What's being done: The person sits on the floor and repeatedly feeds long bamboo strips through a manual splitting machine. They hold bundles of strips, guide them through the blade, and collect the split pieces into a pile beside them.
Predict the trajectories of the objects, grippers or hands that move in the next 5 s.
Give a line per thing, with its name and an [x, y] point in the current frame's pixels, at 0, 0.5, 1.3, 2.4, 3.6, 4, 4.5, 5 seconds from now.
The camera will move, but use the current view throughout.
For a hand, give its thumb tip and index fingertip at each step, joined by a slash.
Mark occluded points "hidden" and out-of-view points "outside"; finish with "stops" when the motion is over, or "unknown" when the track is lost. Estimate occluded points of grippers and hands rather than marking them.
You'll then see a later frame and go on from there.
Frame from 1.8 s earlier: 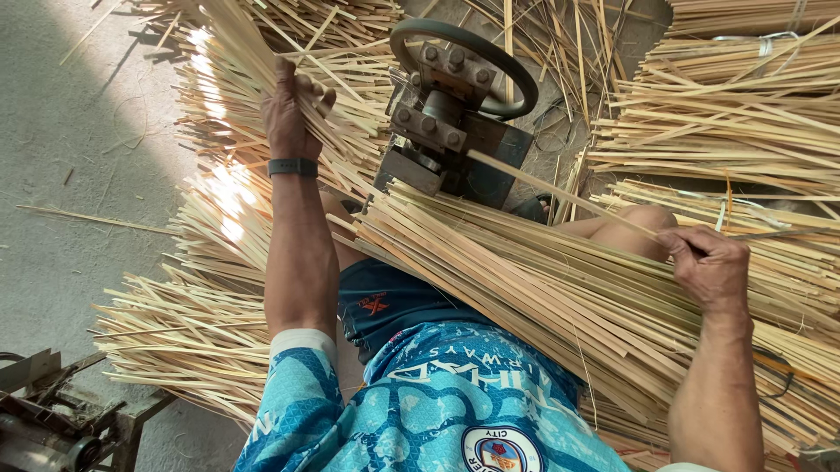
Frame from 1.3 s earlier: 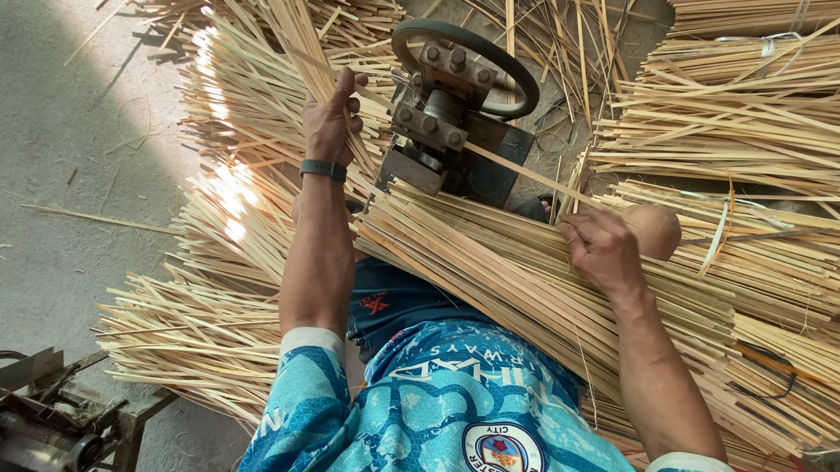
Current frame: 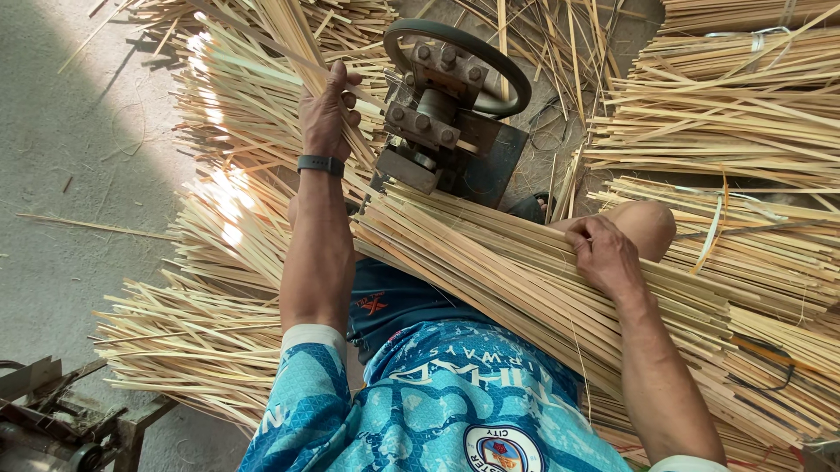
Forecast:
handful of split bamboo strips: [311, 68] [257, 71] [308, 59] [280, 66] [280, 66] [281, 61] [266, 66] [296, 64]
single bamboo strip: hidden [630, 226] [382, 111] hidden hidden hidden hidden hidden
single bamboo strip: hidden hidden hidden hidden [480, 162] [264, 60] hidden hidden
single bamboo strip: hidden hidden hidden hidden hidden [591, 248] [566, 199] [290, 68]
left hand: [337, 65]/[338, 68] [279, 66]/[281, 73] [344, 73]/[342, 73] [324, 85]/[315, 85] [327, 85]/[319, 83] [311, 69]/[313, 76] [313, 76]/[302, 79] [337, 78]/[337, 81]
right hand: [570, 237]/[573, 235] [629, 227]/[629, 225] [550, 234]/[553, 228] [601, 221]/[605, 215] [553, 233]/[557, 224] [589, 256]/[594, 248] [581, 212]/[585, 201] [573, 249]/[578, 239]

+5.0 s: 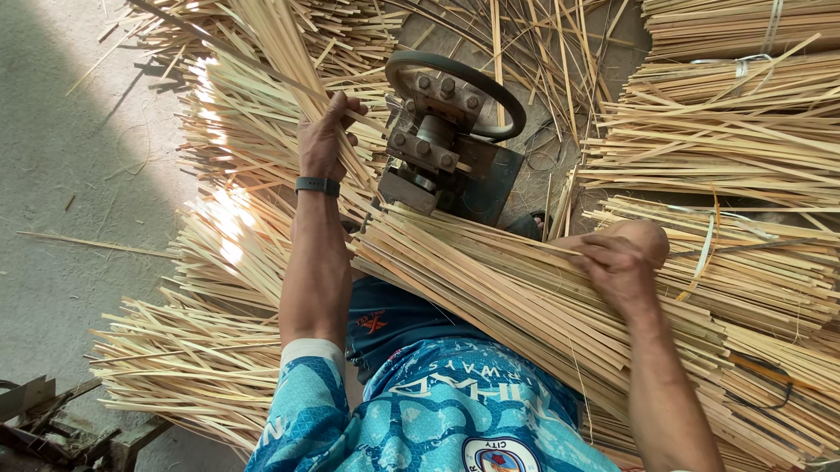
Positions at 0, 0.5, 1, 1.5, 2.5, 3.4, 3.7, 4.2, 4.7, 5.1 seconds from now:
handful of split bamboo strips: [302, 81] [261, 90] [306, 78] [240, 86] [307, 80] [262, 82] [271, 87] [296, 80] [291, 76] [242, 79]
single bamboo strip: hidden [604, 227] [361, 114] hidden hidden hidden hidden hidden hidden hidden
single bamboo strip: hidden hidden [590, 253] [594, 225] hidden hidden hidden hidden hidden hidden
single bamboo strip: hidden hidden hidden hidden hidden [596, 257] [622, 253] [572, 207] [242, 57] hidden
left hand: [340, 95]/[341, 97] [295, 91]/[297, 98] [344, 89]/[342, 91] [268, 90]/[278, 102] [358, 105]/[346, 103] [292, 88]/[292, 88] [308, 99]/[300, 96] [341, 103]/[326, 93] [333, 90]/[328, 87] [280, 87]/[282, 86]
right hand: [570, 258]/[575, 249] [625, 237]/[633, 230] [566, 252]/[570, 250] [590, 228]/[596, 218] [537, 228]/[540, 220] [590, 263]/[593, 256] [640, 260]/[639, 258] [594, 230]/[601, 220] [580, 254]/[586, 247] [626, 233]/[629, 230]

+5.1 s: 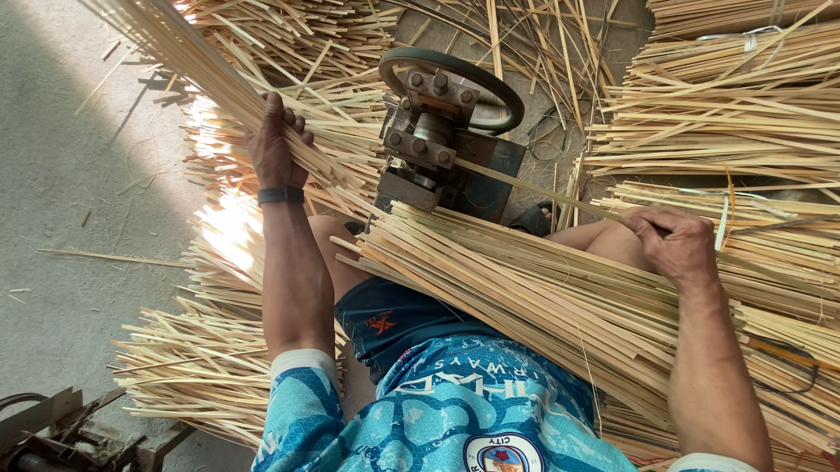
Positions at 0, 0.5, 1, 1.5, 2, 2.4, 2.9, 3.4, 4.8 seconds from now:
handful of split bamboo strips: [234, 92] [248, 55] [240, 49] [278, 68] [257, 67] [243, 75] [269, 68] [232, 79] [264, 74]
single bamboo strip: [617, 218] [513, 176] [237, 75] hidden hidden hidden hidden hidden hidden
single bamboo strip: hidden hidden [586, 238] [521, 181] [200, 60] hidden hidden hidden hidden
single bamboo strip: hidden hidden hidden hidden [597, 236] [563, 197] [189, 47] hidden hidden
single bamboo strip: hidden hidden hidden hidden hidden hidden [572, 246] [582, 205] hidden
left hand: [270, 97]/[273, 96] [314, 101]/[307, 97] [289, 90]/[297, 94] [330, 104]/[320, 100] [297, 95]/[300, 93] [297, 99]/[289, 100] [319, 97]/[320, 98] [288, 101]/[281, 98] [325, 103]/[306, 98]
right hand: [629, 221]/[632, 218] [560, 222]/[562, 216] [600, 246]/[610, 241] [560, 218]/[570, 213] [608, 240]/[609, 239] [567, 212]/[568, 206] [566, 245]/[571, 242] [590, 212]/[585, 206] [557, 225]/[560, 218]

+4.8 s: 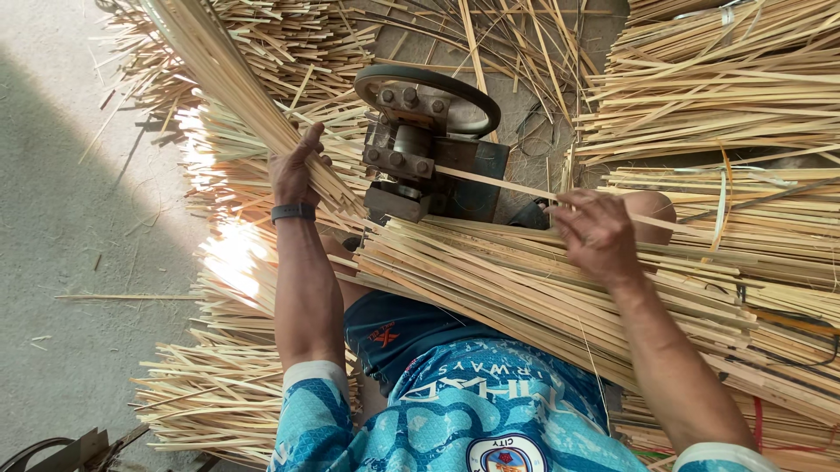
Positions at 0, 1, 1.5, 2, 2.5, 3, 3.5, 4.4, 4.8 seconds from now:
handful of split bamboo strips: [253, 108] [228, 119] [261, 106] [157, 120] [277, 124] [196, 151] [264, 129] [218, 136] [249, 118]
single bamboo strip: hidden [576, 202] [207, 104] hidden hidden hidden hidden hidden hidden
single bamboo strip: hidden hidden hidden hidden hidden [620, 207] [536, 182] hidden hidden
single bamboo strip: hidden hidden hidden hidden hidden hidden hidden [586, 200] [440, 158]
left hand: [314, 129]/[296, 125] [275, 131]/[280, 137] [305, 124]/[312, 125] [207, 117]/[162, 103] [342, 173]/[262, 120] [233, 164]/[234, 159] [308, 137]/[287, 131] [264, 143]/[259, 139] [297, 126]/[291, 117]
right hand: [553, 224]/[554, 216] [576, 208]/[580, 201] [576, 224]/[580, 216] [427, 186]/[431, 163] [417, 41]/[404, 69] [635, 206]/[646, 220] [568, 197]/[578, 192] [598, 209]/[606, 201] [545, 235]/[546, 228]

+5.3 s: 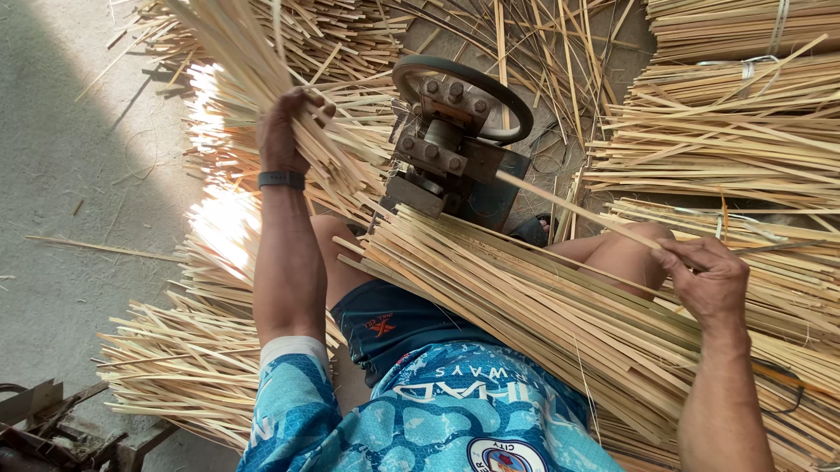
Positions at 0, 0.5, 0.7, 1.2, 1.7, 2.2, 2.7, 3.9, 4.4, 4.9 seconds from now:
handful of split bamboo strips: [269, 81] [291, 101] [302, 86] [243, 79] [313, 93] [301, 97] [298, 83] [287, 72] [238, 2] outside
single bamboo strip: [643, 240] [511, 188] [356, 109] hidden hidden hidden hidden hidden hidden hidden
single bamboo strip: hidden hidden hidden [645, 254] [513, 181] [321, 89] hidden hidden hidden hidden
single bamboo strip: hidden hidden hidden hidden hidden [619, 257] [528, 186] hidden hidden hidden
left hand: [297, 92]/[301, 91] [327, 107]/[314, 94] [340, 91]/[340, 87] [274, 86]/[278, 90] [343, 88]/[339, 79] [309, 76]/[317, 79] [342, 99]/[337, 90] [329, 90]/[330, 86] [276, 18]/[258, 3] [454, 26]/outside
right hand: [656, 252]/[662, 246] [564, 243]/[570, 233] [571, 268]/[577, 261] [663, 268]/[668, 262] [555, 248]/[558, 239] [629, 264]/[632, 258] [558, 236]/[560, 226] [576, 213]/[588, 199] [553, 229]/[556, 212] [613, 208]/[669, 122]

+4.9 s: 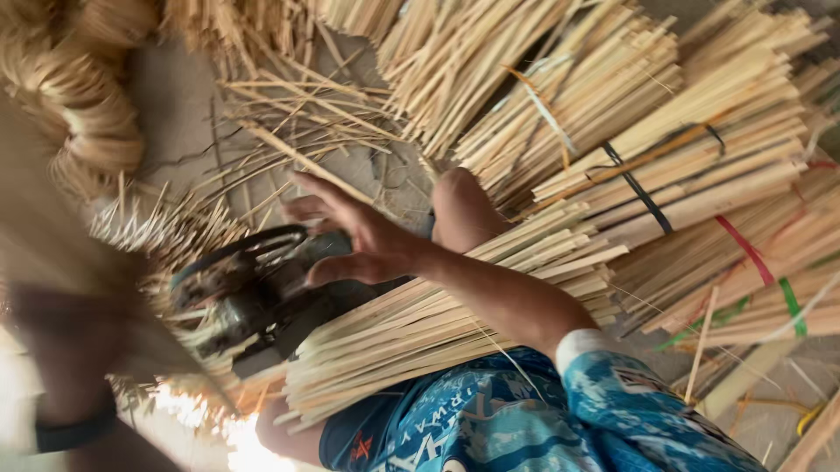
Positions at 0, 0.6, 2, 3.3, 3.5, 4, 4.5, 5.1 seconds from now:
handful of split bamboo strips: [72, 262] [496, 55] stops
large bundle of unsplit bamboo strips: [446, 315] [476, 297] [437, 254] [447, 276] [446, 272] [450, 265] [480, 264] [490, 270]
left hand: [132, 274]/[78, 269] [488, 318]/[452, 242] [421, 323]/[386, 276] [421, 318]/[407, 271] [429, 319]/[404, 271] [417, 307]/[392, 263] [464, 332]/[413, 270] [464, 301]/[414, 258]
right hand: [318, 277]/[302, 179] [465, 60]/[467, 64] [414, 310]/[395, 286] [708, 290]/[714, 281] [746, 314]/[781, 288] [481, 293]/[424, 238] [447, 263]/[431, 231] [455, 258]/[449, 249]

